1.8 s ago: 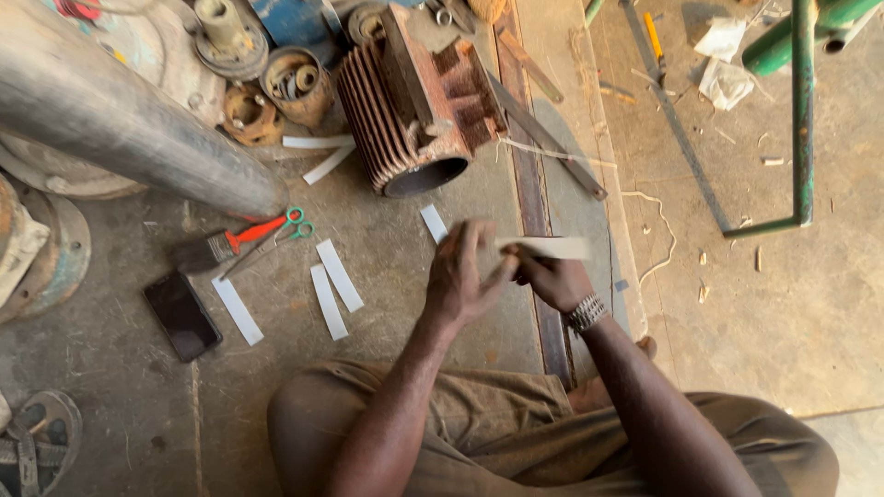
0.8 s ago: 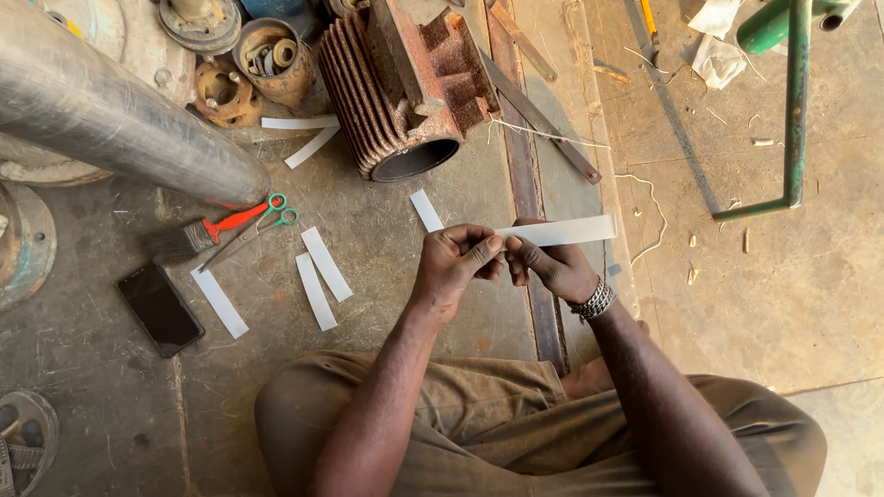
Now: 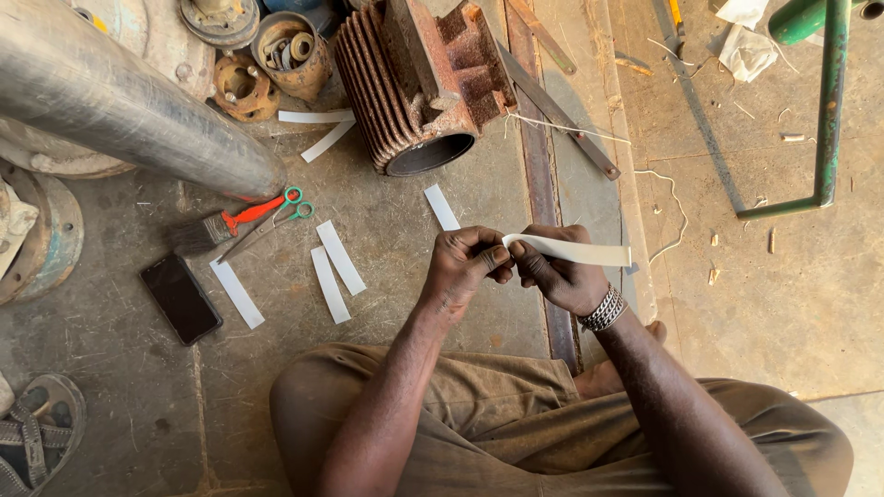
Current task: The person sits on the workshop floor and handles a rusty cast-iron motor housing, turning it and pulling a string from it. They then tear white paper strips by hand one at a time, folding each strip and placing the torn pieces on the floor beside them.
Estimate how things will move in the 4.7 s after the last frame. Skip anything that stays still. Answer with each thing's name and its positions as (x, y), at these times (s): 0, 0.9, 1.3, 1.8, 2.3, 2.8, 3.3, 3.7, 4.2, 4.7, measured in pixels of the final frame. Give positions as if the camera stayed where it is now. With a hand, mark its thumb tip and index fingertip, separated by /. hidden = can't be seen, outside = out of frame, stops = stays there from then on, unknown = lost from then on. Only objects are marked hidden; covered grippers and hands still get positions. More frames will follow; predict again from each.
white paper strip: (568, 251) (564, 253) (564, 251) (564, 248) (551, 242) (556, 236) (554, 239) (540, 220) (523, 199) (497, 183)
left hand: (508, 248)/(509, 246) (501, 243)/(505, 242) (499, 240)/(503, 239) (502, 236)/(507, 239) (498, 230)/(502, 255) (496, 231)/(509, 255) (510, 236)/(515, 252) (502, 194)/(486, 197) (503, 199)/(474, 183) (455, 238)/(423, 214)
right hand: (514, 247)/(511, 258) (512, 240)/(516, 262) (510, 240)/(510, 260) (512, 239)/(505, 256) (526, 243)/(509, 260) (527, 237)/(511, 262) (531, 237)/(515, 250) unknown

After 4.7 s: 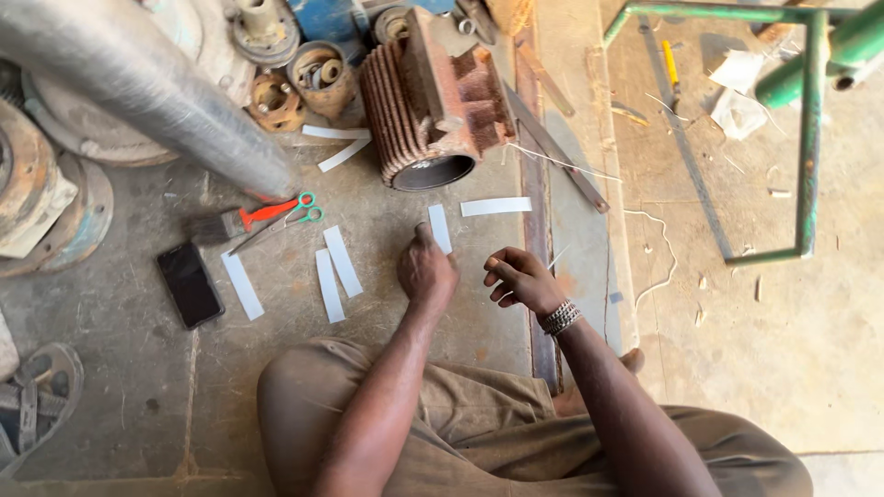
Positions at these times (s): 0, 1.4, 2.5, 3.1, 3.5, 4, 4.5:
white paper strip: (441, 229) (560, 268) (556, 255) (561, 257) (560, 260) (552, 263) (549, 262)
left hand: (453, 257)/(426, 232) (500, 255)/(504, 260) (496, 267)/(501, 266) (496, 261)/(502, 263) (496, 266)/(501, 266) stops
right hand: (492, 260)/(488, 269) (514, 257)/(510, 266) (509, 267)/(505, 272) (514, 261)/(507, 270) (508, 265)/(504, 272) (501, 263)/(499, 276) (506, 254)/(499, 275)

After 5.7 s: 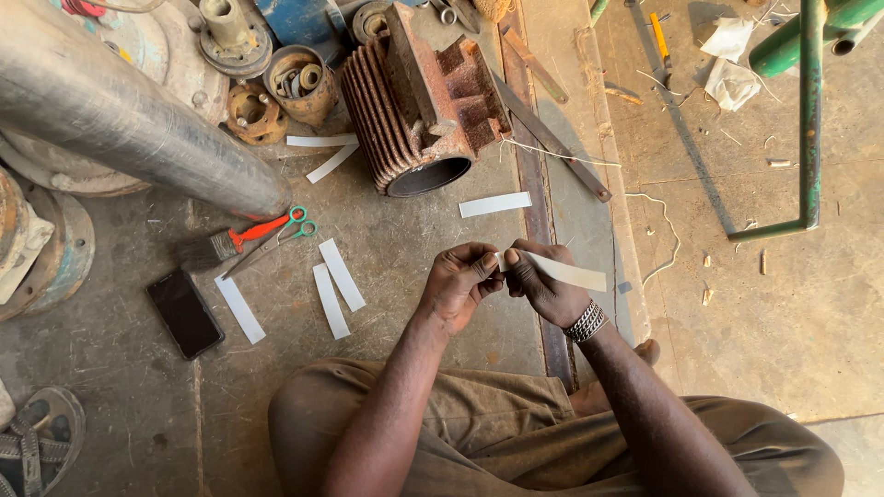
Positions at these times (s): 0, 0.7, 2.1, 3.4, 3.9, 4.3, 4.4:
white paper strip: (555, 269) (563, 260) (553, 254) (493, 225) (562, 240) stops
left hand: (492, 255)/(495, 254) (500, 249)/(504, 269) (496, 252)/(501, 271) (465, 234)/(467, 231) (501, 249)/(504, 248) (503, 253)/(509, 257) (501, 253)/(510, 255)
right hand: (507, 251)/(512, 274) (518, 248)/(510, 267) (517, 246)/(500, 262) (535, 233)/(531, 232) (525, 240)/(523, 255) (521, 252)/(514, 258) (523, 252)/(515, 255)

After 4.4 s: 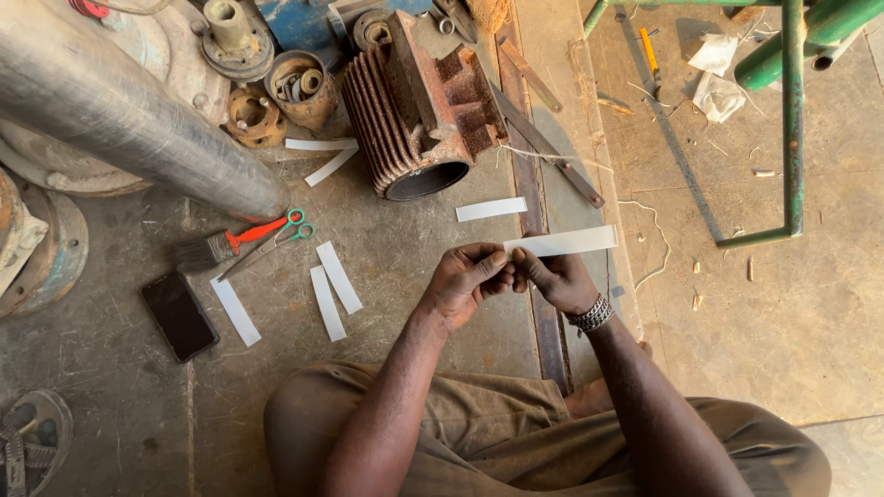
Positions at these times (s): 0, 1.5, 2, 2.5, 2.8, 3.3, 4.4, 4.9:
white paper strip: (561, 243) (563, 253) (553, 271) (560, 257) (543, 278) (556, 263) (550, 255) (555, 252)
left hand: (498, 256)/(506, 259) (497, 255)/(503, 254) (496, 257)/(500, 256) (491, 255)/(496, 255) (492, 253)/(496, 256) (494, 254)/(496, 276) (494, 255)/(502, 275) (501, 256)/(509, 272)
right hand: (519, 256)/(511, 259) (519, 253)/(509, 263) (506, 255)/(505, 275) (511, 253)/(502, 264) (497, 264)/(496, 279) (510, 260)/(499, 275) (514, 253)/(499, 272) (517, 247)/(503, 266)

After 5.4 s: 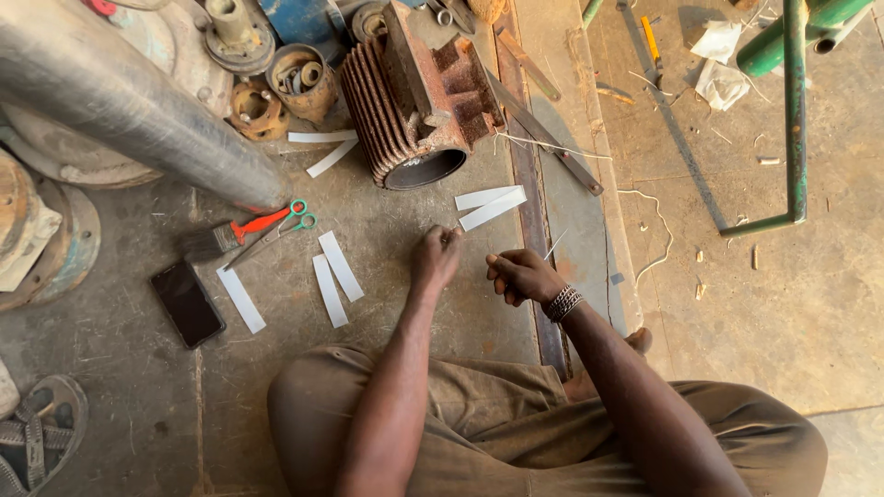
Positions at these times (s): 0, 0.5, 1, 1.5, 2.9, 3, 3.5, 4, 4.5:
white paper strip: (341, 266) (422, 231) (447, 234) (494, 224) (549, 236) (550, 237) (551, 237) (547, 245) (554, 234)
left hand: (453, 230)/(451, 239) (452, 262)/(411, 221) (451, 266)/(420, 249) (469, 239)/(470, 229) (494, 245)/(498, 249) stops
right hand: (491, 253)/(495, 278) (487, 249)/(490, 270) (487, 253)/(491, 271) (493, 244)/(490, 248) (511, 246)/(506, 256) (510, 245)/(505, 253) (504, 251)/(503, 258) (500, 247)/(499, 259) (511, 233)/(505, 251)

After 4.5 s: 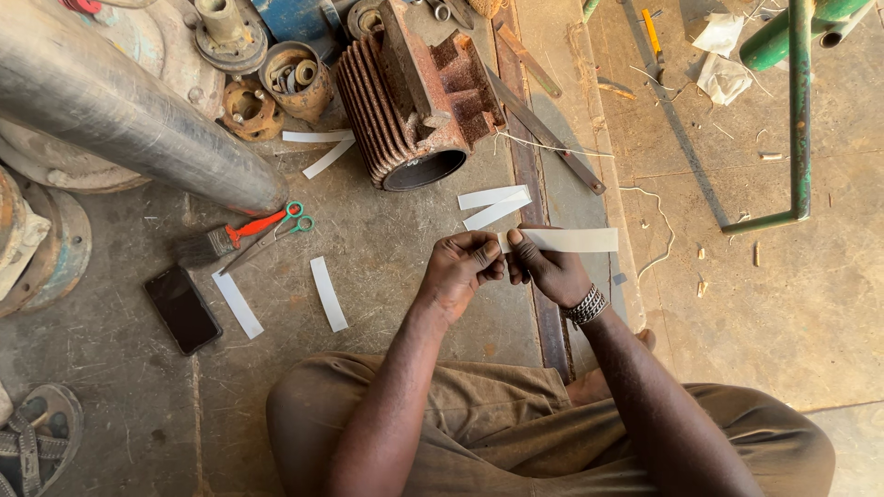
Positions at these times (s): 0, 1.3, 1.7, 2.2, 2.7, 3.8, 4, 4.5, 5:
white paper strip: (559, 240) (551, 261) (549, 270) (564, 248) (547, 253) (551, 246) (542, 252) (546, 244) (540, 242)
left hand: (496, 246)/(500, 246) (490, 244)/(493, 245) (490, 243)/(493, 244) (496, 235)/(503, 255) (483, 236)/(495, 259) (493, 243)/(495, 264) (493, 245)/(495, 265) (494, 246)/(497, 266) (495, 242)/(491, 254)
right hand: (512, 236)/(506, 253) (500, 243)/(502, 265) (496, 247)/(498, 268) (517, 235)/(505, 257) (513, 250)/(499, 274) (513, 242)/(500, 261) (506, 249)/(492, 254) (510, 241)/(497, 260) (507, 245)/(497, 237)

